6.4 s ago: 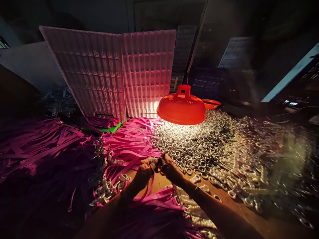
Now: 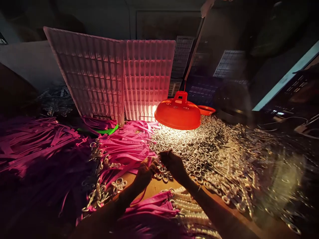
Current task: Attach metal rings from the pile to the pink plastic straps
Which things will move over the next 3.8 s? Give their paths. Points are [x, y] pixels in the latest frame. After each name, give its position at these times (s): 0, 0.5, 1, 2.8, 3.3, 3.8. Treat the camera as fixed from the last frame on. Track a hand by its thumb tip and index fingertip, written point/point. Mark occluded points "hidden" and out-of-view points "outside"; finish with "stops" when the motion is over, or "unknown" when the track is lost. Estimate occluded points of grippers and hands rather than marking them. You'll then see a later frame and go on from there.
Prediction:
metal ring with pearl loop: [159, 158] [158, 163] [154, 162] hidden hidden hidden
pink plastic strap: hidden hidden hidden [145, 191] [120, 205] [121, 212]
metal ring with pearl loop: hidden hidden hidden [159, 164] [163, 185] [169, 217]
right hand: [162, 155]/[160, 155] [158, 159]/[158, 165] [156, 162]/[156, 164] [157, 158]/[158, 164] unknown

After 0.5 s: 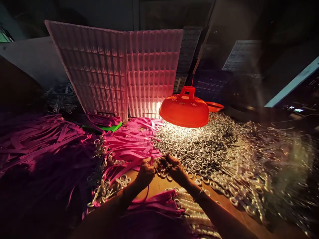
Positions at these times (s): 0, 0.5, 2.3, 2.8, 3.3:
pink plastic strap: hidden hidden [149, 189] [124, 202] [126, 209]
metal ring with pearl loop: hidden hidden [164, 162] [168, 184] [173, 217]

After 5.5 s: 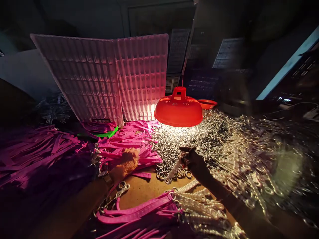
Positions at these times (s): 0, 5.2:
right hand: [182, 157]/[180, 149] [164, 149]/[164, 149]

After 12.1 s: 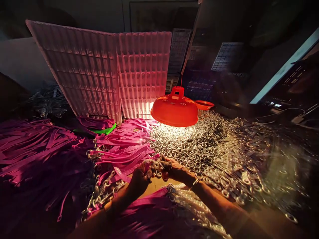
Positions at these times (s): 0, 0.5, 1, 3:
right hand: [161, 164]/[160, 163] [156, 168]/[155, 168] [159, 170]/[158, 170] unknown

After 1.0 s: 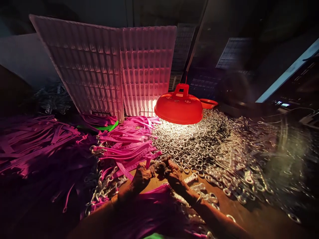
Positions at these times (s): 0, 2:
left hand: [159, 165]/[158, 171] [153, 157]/[149, 164]

